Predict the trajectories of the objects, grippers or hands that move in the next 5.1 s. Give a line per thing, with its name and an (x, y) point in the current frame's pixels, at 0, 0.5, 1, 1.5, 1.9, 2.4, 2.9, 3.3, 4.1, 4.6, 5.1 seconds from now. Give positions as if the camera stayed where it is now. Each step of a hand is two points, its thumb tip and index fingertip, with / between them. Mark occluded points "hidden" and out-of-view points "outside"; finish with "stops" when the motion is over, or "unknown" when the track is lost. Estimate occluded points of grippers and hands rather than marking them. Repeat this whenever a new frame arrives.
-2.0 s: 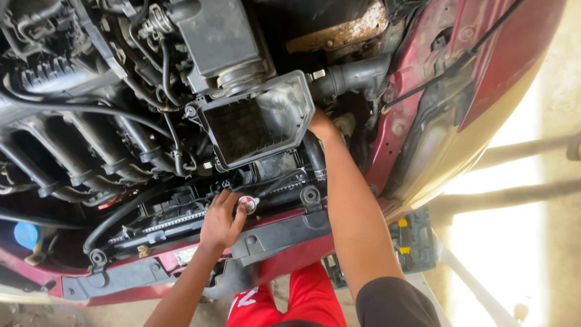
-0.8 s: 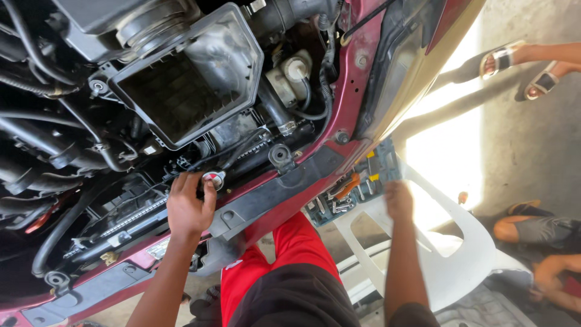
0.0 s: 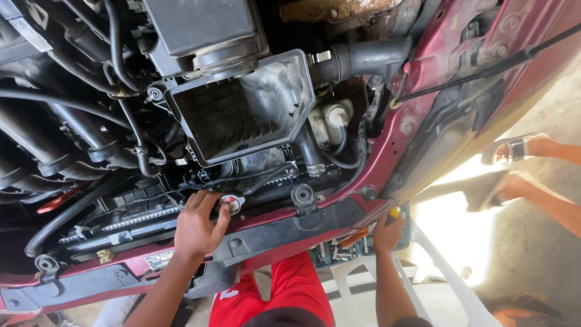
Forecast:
yellow and black utility knife: (391, 217) (361, 263) (145, 252) (112, 255) (109, 240) (85, 218) (93, 228) (101, 224) (116, 231) (136, 231) (260, 274)
left hand: (226, 205)/(222, 198) (204, 212)/(201, 205) (150, 217)/(166, 214) (104, 227)/(123, 219) (82, 216)/(111, 204) (47, 202)/(77, 181) (36, 212)/(84, 196) (48, 207)/(82, 197) (46, 214)/(82, 207) (45, 229)/(91, 218) (84, 237)/(105, 220)
right hand: (383, 208)/(397, 210) (349, 268)/(370, 244) (168, 282)/(176, 240) (154, 275)/(161, 250) (159, 247)/(161, 238) (138, 238)/(142, 212) (124, 244)/(131, 231) (127, 241)/(134, 230) (130, 238)/(138, 231) (152, 233)/(153, 229) (223, 281)/(231, 269)

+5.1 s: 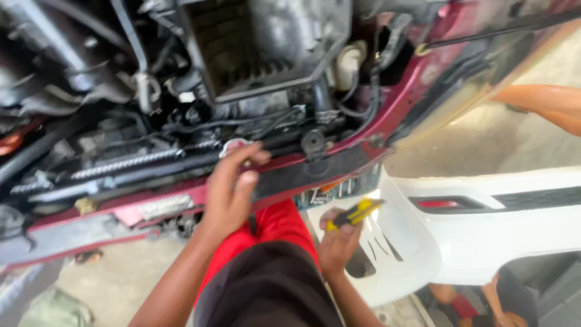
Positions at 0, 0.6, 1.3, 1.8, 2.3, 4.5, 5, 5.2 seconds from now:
yellow and black utility knife: (353, 214) (350, 184) (344, 194) stops
left hand: (249, 173)/(258, 155) (236, 164)/(232, 153) (203, 170)/(198, 166) (204, 176)/(197, 173) (200, 171)/(194, 164) (205, 99)/(211, 98) stops
right hand: (340, 221)/(338, 210) (348, 175)/(344, 184) outside outside outside outside outside outside

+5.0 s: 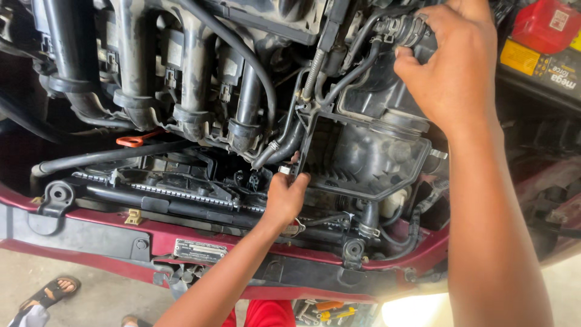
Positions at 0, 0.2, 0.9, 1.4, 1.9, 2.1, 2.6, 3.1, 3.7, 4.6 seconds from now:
yellow and black utility knife: (338, 314) (338, 314) (338, 314) (338, 314) (338, 314) (338, 314) (338, 314) (338, 314) (342, 321) outside
left hand: (304, 177)/(304, 179) (305, 176)/(306, 176) (314, 182)/(308, 175) (314, 188)/(307, 185) (305, 181)/(291, 162) (303, 183)/(292, 173) (332, 187)/(322, 174) (329, 186)/(316, 175) (333, 187)/(323, 180) (409, 305)/(407, 279)
right hand: (409, 60)/(420, 33) (406, 56)/(420, 31) outside (360, 287)/(354, 293) outside outside (356, 287)/(363, 288) (370, 295)/(361, 297) (366, 297)/(355, 298) outside

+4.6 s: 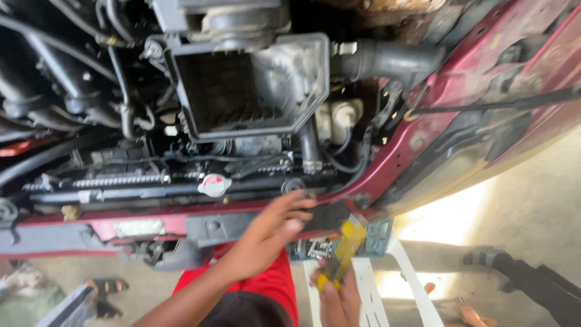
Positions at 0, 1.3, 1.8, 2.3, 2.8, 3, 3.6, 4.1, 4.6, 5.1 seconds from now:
yellow and black utility knife: (341, 253) (261, 183) (265, 183) (236, 93) (209, 68) (208, 69) (207, 76) (206, 74) (200, 63) (196, 56)
left hand: (289, 221)/(295, 196) (136, 188)/(160, 161) (138, 198)/(158, 172) (134, 112)/(80, 59) (137, 102)/(68, 51) (67, 133)/(56, 104) (60, 73)/(54, 36) (53, 68)/(37, 24) (57, 68)/(42, 28) (54, 72)/(43, 35)
right hand: (329, 282)/(338, 253) (178, 234)/(186, 199) (184, 224)/(196, 197) (133, 127)/(110, 82) (111, 102)/(66, 54) (109, 101)/(59, 51) (111, 106)/(64, 56) (105, 106)/(58, 55) stops

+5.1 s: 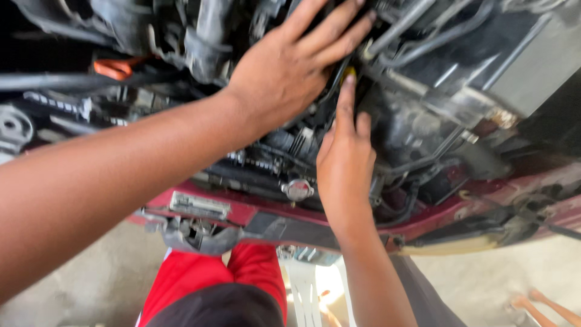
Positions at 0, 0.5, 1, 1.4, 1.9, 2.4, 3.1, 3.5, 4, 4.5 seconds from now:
yellow and black utility knife: (349, 84) (348, 82) (344, 88) (345, 96) (359, 136) (345, 101) (335, 101) (349, 112) (342, 101) (348, 88)
left hand: (316, 82)/(329, 45) (312, 80)/(323, 48) (314, 79)/(327, 42) (310, 77)/(326, 41) (312, 71)/(325, 40) (309, 73)/(328, 34) (307, 72)/(332, 28) (298, 72)/(316, 39) (318, 67)/(338, 27) (312, 66)/(325, 32)
right hand: (334, 131)/(350, 81) (335, 123)/(349, 79) (335, 116)/(348, 73) (339, 113)/(355, 75) (350, 153)/(369, 125) (343, 127)/(357, 77) (333, 127)/(343, 76) (344, 130)/(362, 81) (340, 128)/(353, 75) (332, 125)/(349, 70)

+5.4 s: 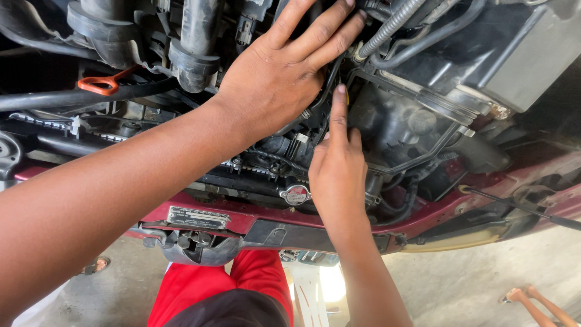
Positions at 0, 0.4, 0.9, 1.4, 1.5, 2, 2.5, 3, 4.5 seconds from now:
yellow and black utility knife: (344, 102) (342, 89) (345, 140) (359, 207) (360, 213) (365, 216) (372, 214) (370, 217) (398, 235)
left hand: (311, 80)/(327, 38) (312, 78)/(332, 35) (312, 80)/(318, 49) (344, 154)/(334, 123) (343, 131)/(325, 104) (349, 67)/(332, 79) (336, 74)/(336, 80) (360, 128)/(343, 83) (410, 203)/(428, 178)
right hand: (327, 141)/(344, 86) (320, 131)/(340, 73) (335, 163)/(358, 126) (345, 222)/(376, 201) (345, 225)/(379, 206) (351, 230)/(382, 210) (352, 229)/(384, 209) (354, 231)/(388, 213) (395, 241)/(409, 224)

